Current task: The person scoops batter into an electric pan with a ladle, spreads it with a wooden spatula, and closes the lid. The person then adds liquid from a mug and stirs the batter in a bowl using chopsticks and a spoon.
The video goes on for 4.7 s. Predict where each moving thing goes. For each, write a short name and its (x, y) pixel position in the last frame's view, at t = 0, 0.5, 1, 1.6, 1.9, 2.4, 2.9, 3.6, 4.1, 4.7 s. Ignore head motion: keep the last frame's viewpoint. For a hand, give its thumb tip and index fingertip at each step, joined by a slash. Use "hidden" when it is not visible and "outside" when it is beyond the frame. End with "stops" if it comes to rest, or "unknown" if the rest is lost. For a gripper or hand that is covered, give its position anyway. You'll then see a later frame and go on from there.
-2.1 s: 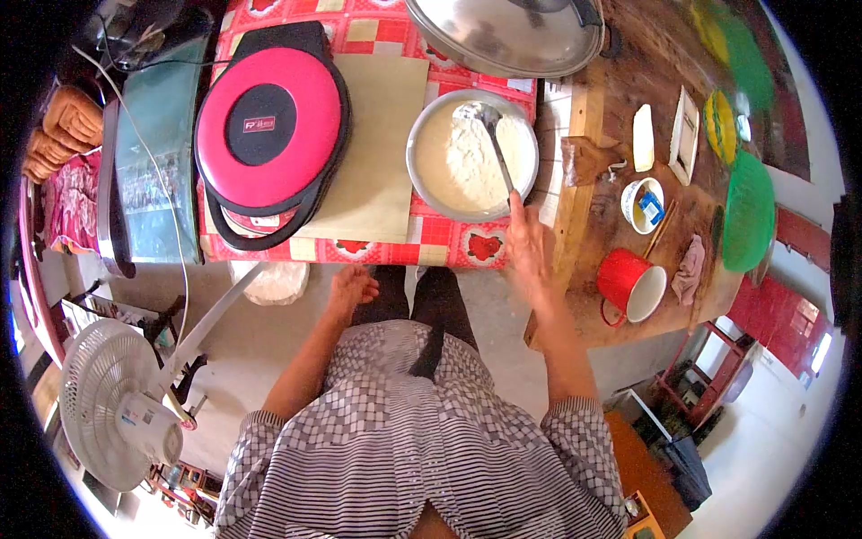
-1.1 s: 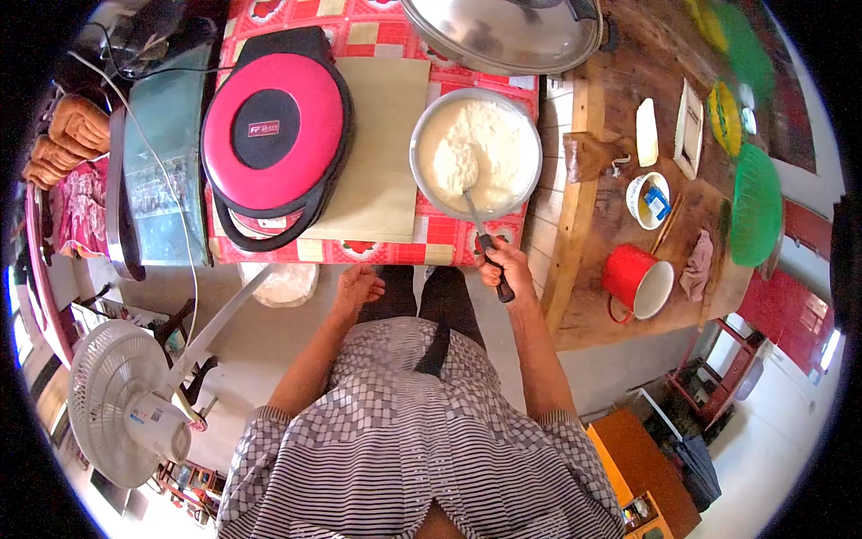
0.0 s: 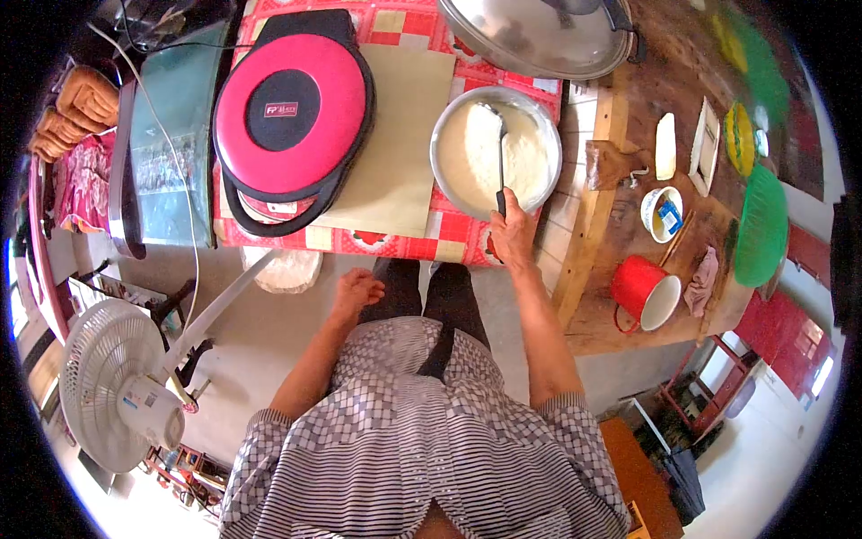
metal ladle with black handle: (501, 164) (492, 217) (535, 220) (529, 211) (496, 225) (519, 232) (546, 215) (533, 219) (493, 228) (508, 224)
left hand: (372, 276)/(375, 276) (379, 275)/(381, 275) (390, 271)/(392, 271) (376, 273)/(379, 272) (380, 270)/(383, 271) (383, 266)/(385, 267) (383, 260)/(387, 262) (378, 280)/(381, 278) (377, 279)/(380, 279) (436, 272)/(440, 277)
right hand: (499, 215)/(507, 190) (512, 253)/(500, 243) (536, 276)/(541, 248) (526, 246)/(528, 232) (510, 255)/(502, 250) (528, 280)/(521, 260) (534, 276)/(546, 249) (529, 253)/(530, 252) (512, 258)/(504, 253) (501, 257)/(505, 243)

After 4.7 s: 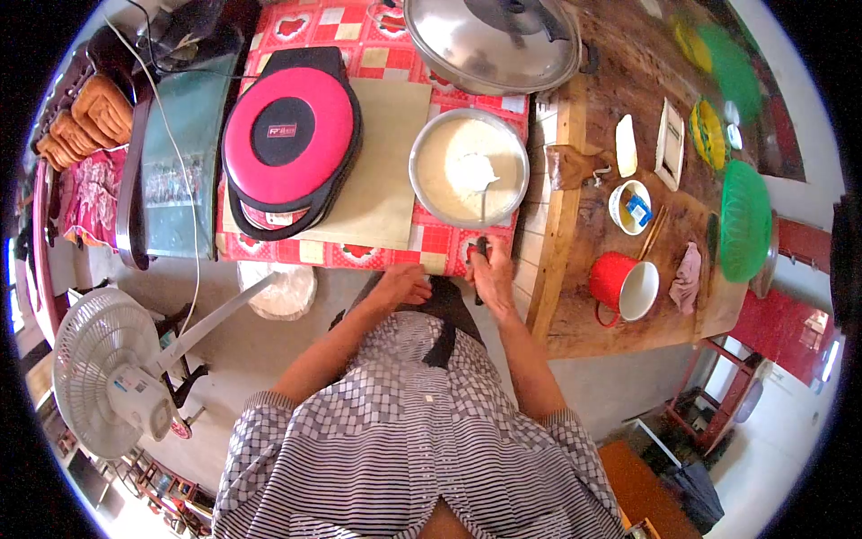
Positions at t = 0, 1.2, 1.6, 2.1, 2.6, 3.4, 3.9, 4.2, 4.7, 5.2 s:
metal ladle with black handle: (482, 222) (460, 225) (449, 228) (438, 225) (439, 228) (470, 231) (474, 231) (478, 222) (510, 178) (494, 216)
red enamel mug with white inside: (624, 287) (620, 277) (579, 232) (563, 177) (628, 185) (621, 279) stops
left hand: (420, 269)/(424, 276) (446, 254)/(448, 261) (446, 256)/(448, 264) (437, 254)/(444, 262) (436, 255)/(440, 261) (465, 278)/(467, 280) (474, 271)/(478, 274) (429, 279)/(432, 282) (392, 279)/(393, 280) (388, 277)/(392, 278)
right hand: (478, 252)/(481, 240) (625, 316)/(621, 316) (599, 275)/(603, 275) (565, 219)/(571, 222) (643, 241)/(643, 244) (614, 320)/(610, 315) (482, 236)/(469, 242) (478, 249)/(473, 244) (519, 227)/(522, 196) (501, 246)/(495, 233)

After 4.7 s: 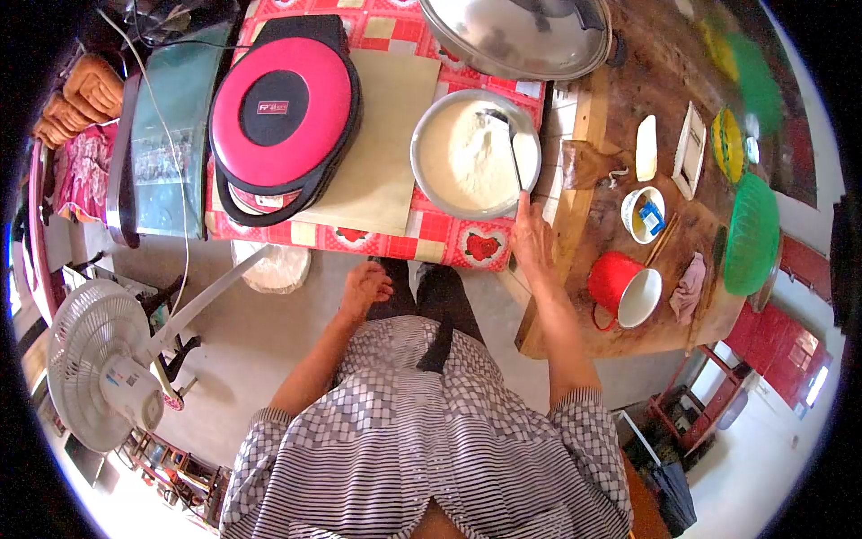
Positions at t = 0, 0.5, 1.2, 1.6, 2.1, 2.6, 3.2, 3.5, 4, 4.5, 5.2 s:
metal ladle with black handle: (517, 172) (496, 212) (511, 208) (516, 167) (512, 218) (472, 217) (519, 187) (492, 168) (464, 191) (508, 211) (526, 190)
left hand: (381, 272)/(383, 272) (378, 269)/(382, 269) (374, 264)/(377, 264) (363, 269)/(365, 266) (369, 269)/(372, 265) (365, 266)/(368, 267) (366, 263)/(369, 265) (355, 270)/(358, 269) (357, 271)/(359, 271) (370, 267)/(372, 267) (365, 269)/(369, 268)
right hand: (522, 226)/(529, 194) (501, 246)/(496, 230) (510, 255)/(517, 224) (529, 212)/(529, 187) (513, 248)/(512, 240) (490, 246)/(479, 233) (509, 234)/(522, 207) (485, 204)/(487, 189) (476, 218)/(468, 207) (507, 259)/(515, 228) (529, 229)/(534, 202)

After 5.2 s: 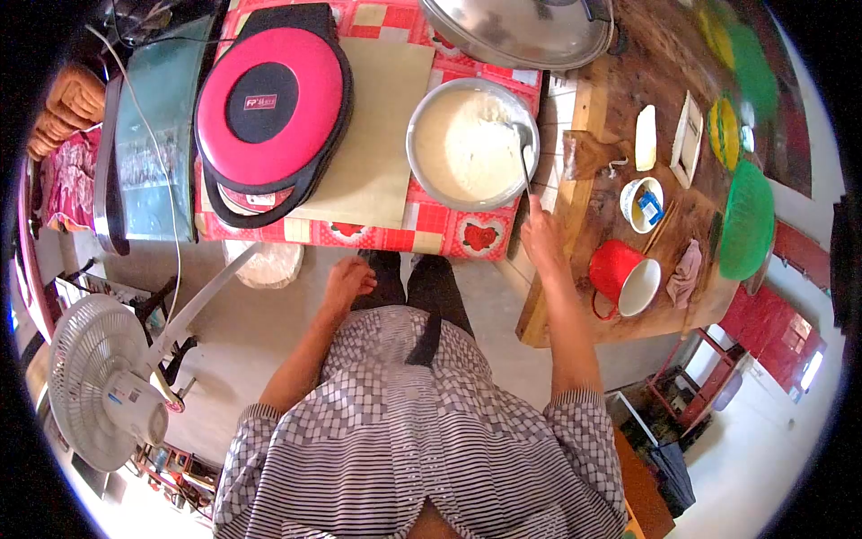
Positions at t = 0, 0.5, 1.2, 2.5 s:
metal ladle with black handle: (527, 181) (488, 219) (516, 189) (522, 194)
right hand: (529, 221)/(534, 193) (498, 245)/(491, 238) (512, 232)/(518, 206) (539, 250)/(534, 219)

